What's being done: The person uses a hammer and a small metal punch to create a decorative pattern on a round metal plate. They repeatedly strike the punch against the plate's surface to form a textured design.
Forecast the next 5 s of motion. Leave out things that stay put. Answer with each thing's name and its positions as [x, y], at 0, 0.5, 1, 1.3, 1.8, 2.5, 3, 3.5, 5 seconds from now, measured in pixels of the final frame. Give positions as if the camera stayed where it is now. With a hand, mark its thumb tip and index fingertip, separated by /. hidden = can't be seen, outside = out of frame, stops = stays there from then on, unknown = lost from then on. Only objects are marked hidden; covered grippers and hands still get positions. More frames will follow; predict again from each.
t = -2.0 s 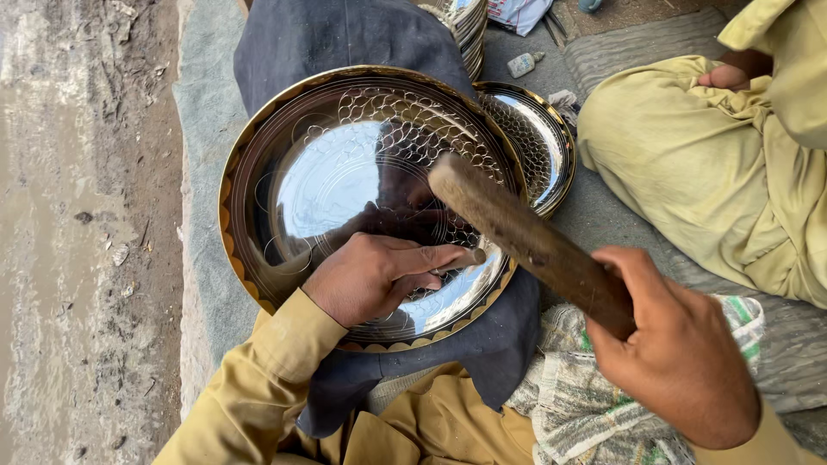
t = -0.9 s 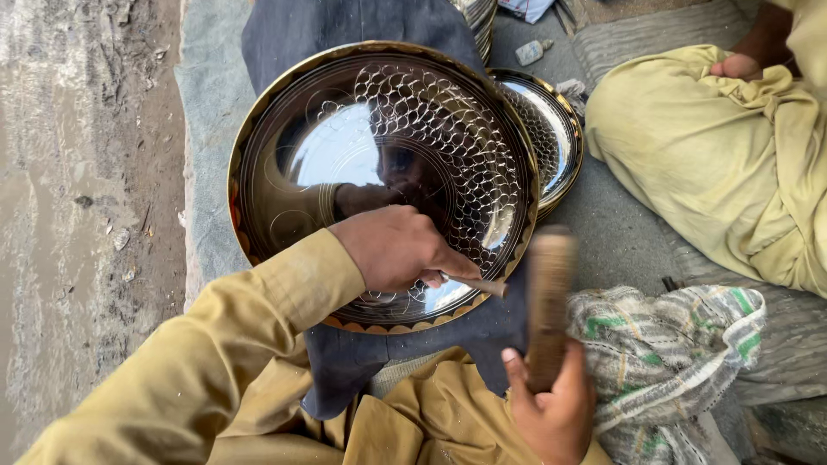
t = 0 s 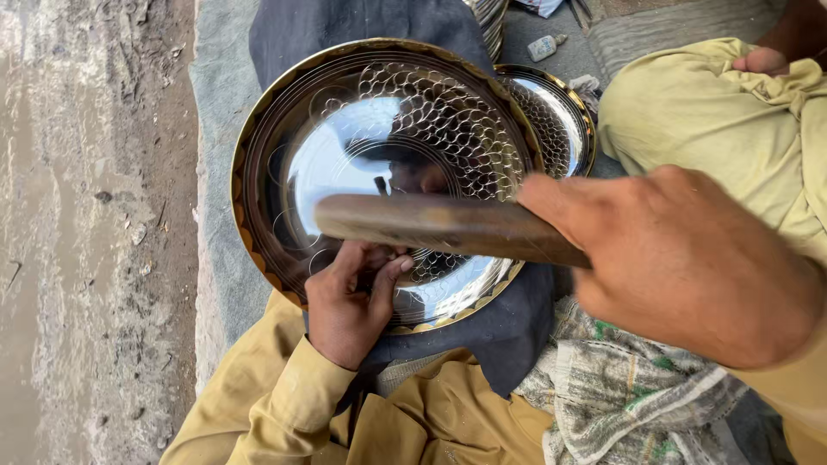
wooden mallet stick: [459, 226] [565, 266] [575, 334] [528, 294] [469, 231] [486, 228] [550, 312] [502, 251] [542, 329]
small metal punch: [448, 247] [456, 249] [477, 295] [452, 265] [387, 244] [418, 250] [454, 276] [415, 250] [451, 284]
left hand: [402, 261]/[390, 244] [428, 268]/[459, 234] [439, 295]/[487, 295] [425, 283]/[449, 255] [397, 267]/[398, 243] [418, 281]/[425, 238] [427, 292]/[455, 264] [409, 278]/[414, 240] [418, 292]/[454, 272]
right hand: [582, 256]/[562, 215] [584, 321]/[606, 275] [526, 361]/[569, 353] [551, 350]/[562, 315] [566, 279]/[549, 231] [570, 289]/[558, 222] [551, 374]/[572, 331] [565, 309]/[561, 263] [527, 377]/[552, 343]

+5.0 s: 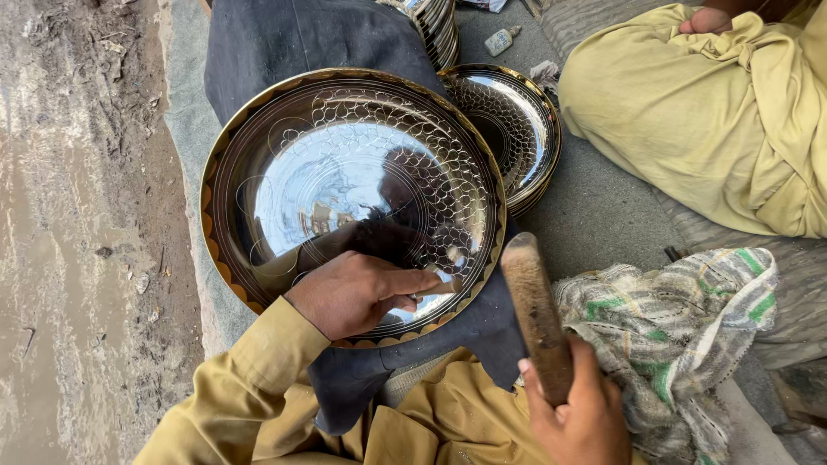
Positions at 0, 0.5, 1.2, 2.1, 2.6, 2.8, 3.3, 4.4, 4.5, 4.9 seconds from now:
wooden mallet stick: [538, 320] [564, 283] [513, 222] [499, 222] [427, 230] [427, 193] [518, 235] [468, 244] [463, 227] [515, 261]
small metal punch: [437, 288] [431, 276] [311, 280] [414, 265] [373, 279] [385, 262] [429, 267] [389, 273] [399, 271] [423, 273]
left hand: [405, 301]/[438, 275] [414, 304]/[436, 268] [336, 299]/[319, 277] [413, 295]/[410, 253] [397, 294]/[368, 263] [405, 291]/[379, 254] [420, 297]/[432, 254] [406, 304]/[391, 260] [410, 309]/[399, 259] [423, 305]/[423, 255]
right hand: [528, 371]/[549, 333] [553, 348]/[578, 305] [504, 292]/[524, 257] [551, 278]/[544, 238] [531, 233]/[476, 201] [516, 221]/[484, 173] [557, 298]/[562, 254] [559, 279]/[518, 245] [533, 258]/[518, 209] [588, 304]/[563, 259]

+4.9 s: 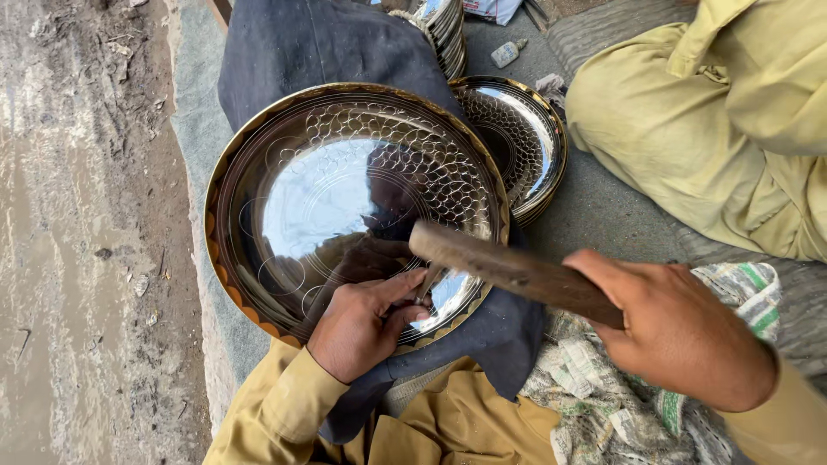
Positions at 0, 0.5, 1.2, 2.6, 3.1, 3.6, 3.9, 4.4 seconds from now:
wooden mallet stick: [519, 274] [510, 331] [574, 308] [470, 195] [461, 203] [454, 244] [516, 266] [508, 265]
small metal punch: [428, 283] [450, 317] [439, 303] [310, 288] [346, 279] [375, 277] [413, 285] [368, 274]
left hand: [428, 315]/[428, 265] [430, 339]/[460, 310] [416, 331]/[449, 286] [344, 301]/[329, 297] [379, 302]/[347, 278] [390, 303]/[369, 264] [403, 316]/[413, 272] [385, 307]/[368, 267]
right hand: [591, 318]/[566, 274] [529, 381]/[543, 340] [546, 372]/[587, 336] [486, 260]/[497, 219] [510, 268]/[514, 210] [546, 260]/[509, 228] [546, 339]/[548, 303] [532, 322]/[545, 287]

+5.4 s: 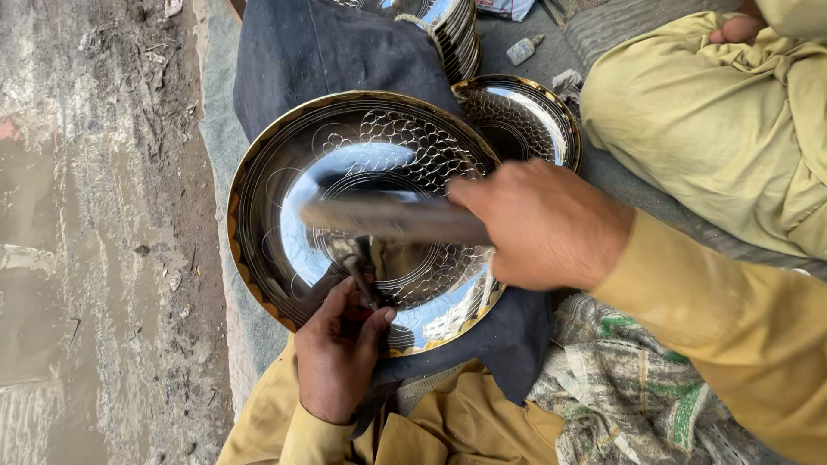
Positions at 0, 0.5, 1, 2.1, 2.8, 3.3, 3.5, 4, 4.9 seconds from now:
wooden mallet stick: [420, 222] [501, 242] [478, 234] [430, 223] [461, 250] [410, 208] [408, 211] [439, 229] [367, 201]
small metal punch: [362, 283] [398, 285] [380, 281] [364, 292] [395, 283] [368, 288] [361, 293] [375, 291] [357, 302]
left hand: [390, 311]/[365, 274] [397, 319]/[395, 271] [397, 319]/[379, 269] [393, 307]/[360, 284] [405, 313]/[397, 276] [398, 312]/[372, 282] [397, 311]/[365, 293] [404, 313]/[381, 287] [397, 307]/[367, 308]
right hand: [519, 245]/[475, 220] [540, 297]/[550, 252] [531, 294]/[529, 240] [480, 221]/[439, 193] [535, 263]/[512, 232] [507, 241]/[477, 211] [467, 231]/[444, 193] [493, 235]/[466, 213] [406, 208]/[399, 186]

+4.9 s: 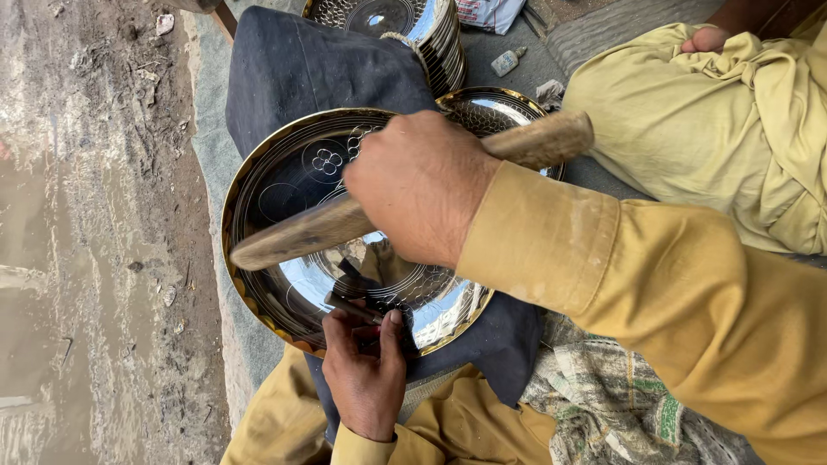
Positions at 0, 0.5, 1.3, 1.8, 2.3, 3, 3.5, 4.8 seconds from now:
wooden mallet stick: [362, 211] [381, 246] [460, 209] [544, 245] [566, 351] [582, 360] [550, 354] [489, 248]
small metal punch: [354, 310] [365, 308] [369, 294] [444, 292] [471, 326] [493, 353] [478, 341] [409, 282]
left hand: [393, 314]/[364, 315] [399, 312]/[372, 308] [396, 322]/[373, 282] [447, 331]/[447, 278] [453, 349]/[482, 311] [461, 363]/[499, 347] [442, 346]/[487, 335] [422, 308]/[412, 268]
right hand: [400, 217]/[393, 196] [410, 239]/[410, 210] [488, 264]/[499, 223] [576, 308]/[586, 261] [591, 400]/[609, 355] [568, 400]/[606, 365] [559, 400]/[582, 366] [593, 266]/[547, 230]

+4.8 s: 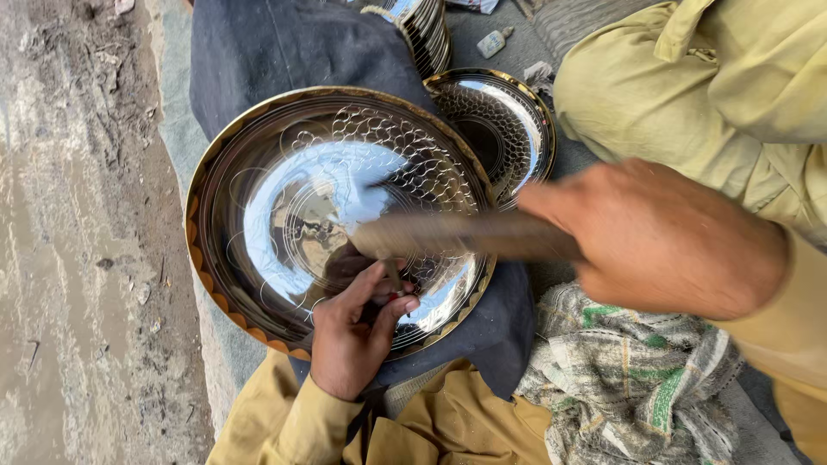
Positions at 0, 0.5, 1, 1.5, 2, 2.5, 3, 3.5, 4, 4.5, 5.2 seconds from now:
wooden mallet stick: [476, 238] [553, 300] [571, 317] [577, 325] [540, 242] [491, 262] [536, 332] [554, 318] [489, 261] [486, 250] [540, 326]
small metal punch: [394, 276] [445, 295] [468, 317] [464, 310] [378, 276] [404, 281] [451, 298] [468, 299] [395, 268] [393, 268] [462, 305]
left hand: [409, 302]/[396, 261] [435, 325]/[449, 281] [435, 329]/[471, 305] [420, 324]/[461, 301] [405, 300]/[386, 265] [413, 303]/[404, 265] [435, 319]/[458, 286] [431, 310]/[465, 290] [399, 295]/[394, 260] [402, 293]/[393, 257] [408, 296]/[458, 295]
right hand: [585, 253]/[535, 216] [572, 367]/[581, 329] [567, 372]/[598, 343] [559, 375]/[575, 343] [573, 311]/[587, 258] [604, 293]/[562, 242] [561, 388]/[577, 349] [546, 376]/[570, 345] [573, 306]/[557, 258] [590, 297]/[562, 254] [534, 379]/[555, 342]

